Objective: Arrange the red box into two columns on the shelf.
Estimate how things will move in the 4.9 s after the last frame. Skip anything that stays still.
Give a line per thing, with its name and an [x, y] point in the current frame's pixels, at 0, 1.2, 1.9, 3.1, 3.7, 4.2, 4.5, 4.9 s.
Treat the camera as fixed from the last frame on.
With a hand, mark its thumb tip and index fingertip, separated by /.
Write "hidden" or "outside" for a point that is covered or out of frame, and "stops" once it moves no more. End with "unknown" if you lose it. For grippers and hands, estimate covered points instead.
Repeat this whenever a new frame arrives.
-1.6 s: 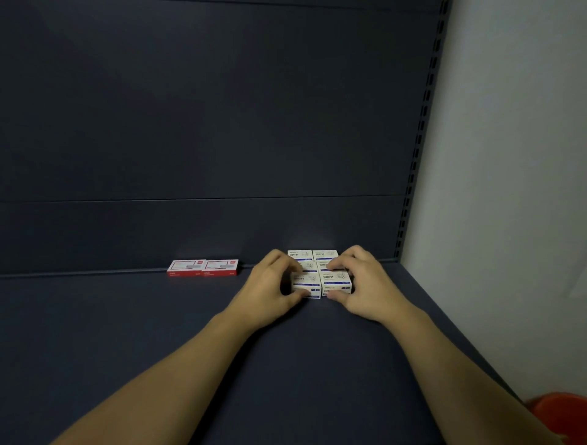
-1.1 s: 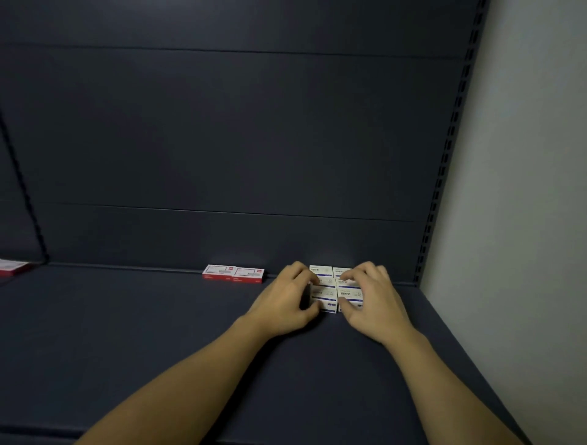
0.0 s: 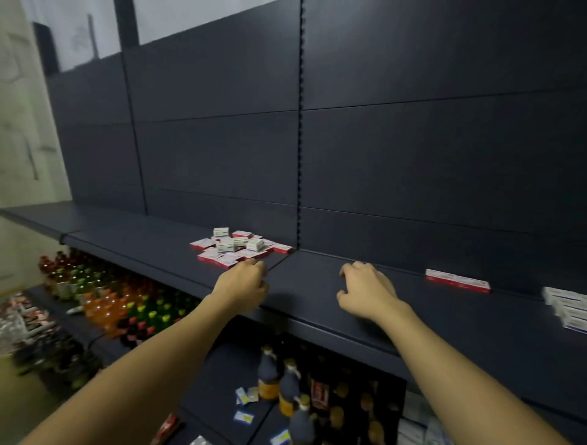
red and white box: [210, 256] [210, 256] [206, 259] [246, 262] [326, 291] [392, 287] [422, 275] [431, 276]
red and white box: [227, 261] [227, 261] [229, 264] [279, 276] [380, 313] [456, 321] [477, 301] [479, 295]
left hand: [263, 279]/[263, 273] [197, 256]/[202, 247] [198, 262]/[205, 252] [238, 268]/[251, 256] [316, 301]/[328, 285] [381, 298]/[394, 283] [412, 285]/[424, 271] [426, 285]/[432, 270]
right hand: [339, 287]/[343, 271] [225, 263]/[235, 252] [219, 266]/[234, 250] [263, 277]/[273, 265] [362, 320]/[374, 302] [439, 327]/[451, 306] [466, 304]/[472, 286] [474, 296]/[478, 280]

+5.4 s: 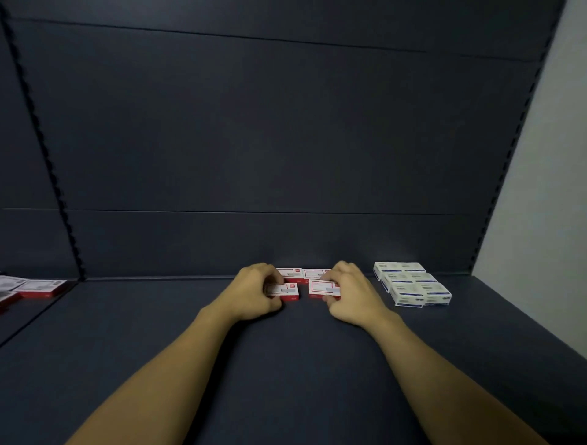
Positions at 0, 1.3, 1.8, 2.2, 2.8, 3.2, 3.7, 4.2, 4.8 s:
left hand: [278, 300]/[281, 284] [284, 291]/[283, 276] [268, 289]/[265, 273] [184, 303]/[178, 285] outside outside outside outside outside
right hand: [324, 297]/[320, 276] [321, 290]/[322, 271] [324, 285]/[329, 269] [288, 286]/[288, 268] [101, 336]/[114, 305] outside outside outside outside

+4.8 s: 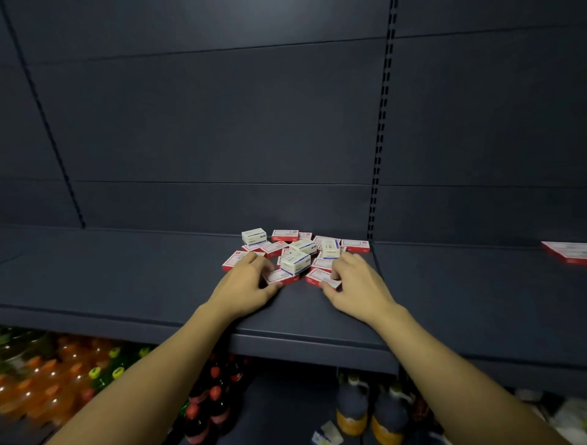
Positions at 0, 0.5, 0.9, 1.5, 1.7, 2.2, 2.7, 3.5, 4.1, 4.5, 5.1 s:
red and white box: [281, 276] [278, 284] [277, 284] [270, 268] [294, 265] [390, 264] [528, 285] outside outside outside outside
red and white box: [323, 279] [328, 280] [329, 281] [338, 278] [357, 269] [486, 283] outside outside outside outside outside
left hand: [279, 282]/[273, 270] [275, 294]/[272, 282] [276, 293]/[269, 285] [268, 281]/[265, 262] [297, 278]/[292, 257] [390, 276]/[389, 251] [536, 301]/[525, 275] outside outside outside outside
right hand: [321, 282]/[334, 281] [327, 286]/[331, 270] [320, 287]/[333, 272] [336, 290]/[339, 265] [357, 282]/[356, 257] [486, 294]/[483, 275] outside outside outside outside outside

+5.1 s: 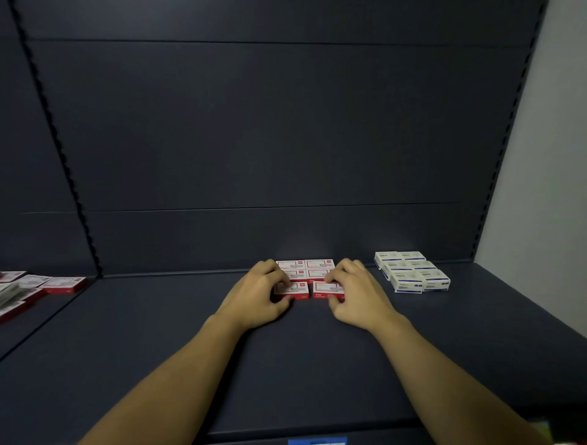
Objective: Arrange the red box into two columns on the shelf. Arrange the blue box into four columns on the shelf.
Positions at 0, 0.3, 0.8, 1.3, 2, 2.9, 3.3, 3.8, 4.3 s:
left hand: [292, 296]/[291, 281] [291, 292]/[290, 280] [292, 292]/[290, 280] [293, 290]/[290, 278] [190, 293]/[182, 288] outside outside outside outside
right hand: [330, 295]/[325, 278] [330, 293]/[325, 278] [326, 290]/[325, 274] [327, 292]/[326, 276] [299, 289]/[302, 270] [51, 353]/[72, 323] outside/[5, 331] outside outside

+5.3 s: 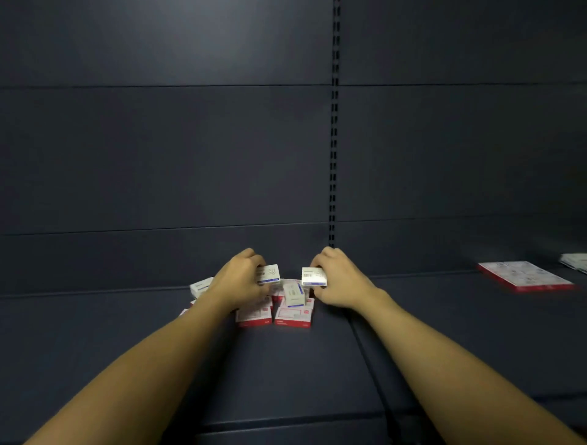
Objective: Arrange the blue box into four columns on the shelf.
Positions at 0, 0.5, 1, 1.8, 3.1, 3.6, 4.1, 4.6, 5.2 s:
white and blue box: [267, 274] [339, 271] [459, 292] outside outside outside outside outside outside
white and blue box: [315, 276] [397, 281] [551, 307] outside outside outside outside outside outside
left hand: [277, 284]/[266, 267] [341, 284]/[336, 264] [460, 307]/[449, 284] outside/[583, 283] outside outside outside outside outside
right hand: [313, 288]/[312, 271] [398, 293]/[396, 276] [552, 322]/[542, 299] outside outside outside outside outside outside

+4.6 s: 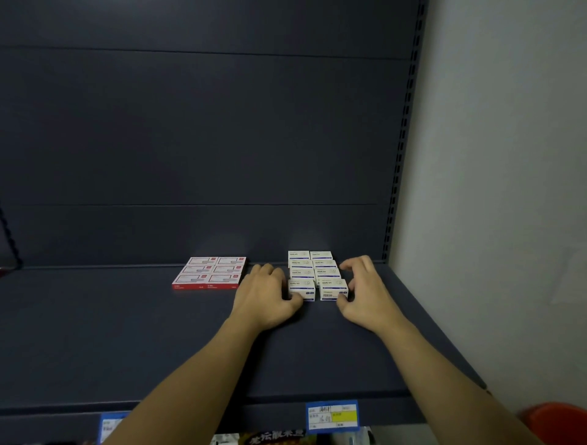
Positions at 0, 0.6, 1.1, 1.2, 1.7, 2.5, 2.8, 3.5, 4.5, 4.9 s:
left hand: [301, 292]/[282, 291] [288, 284]/[276, 284] [134, 271]/[132, 268] [91, 281]/[94, 268] outside outside outside outside outside outside
right hand: [338, 295]/[339, 271] [338, 283]/[344, 265] [244, 267]/[255, 251] [209, 271]/[221, 253] [12, 302]/[41, 276] outside outside outside outside outside

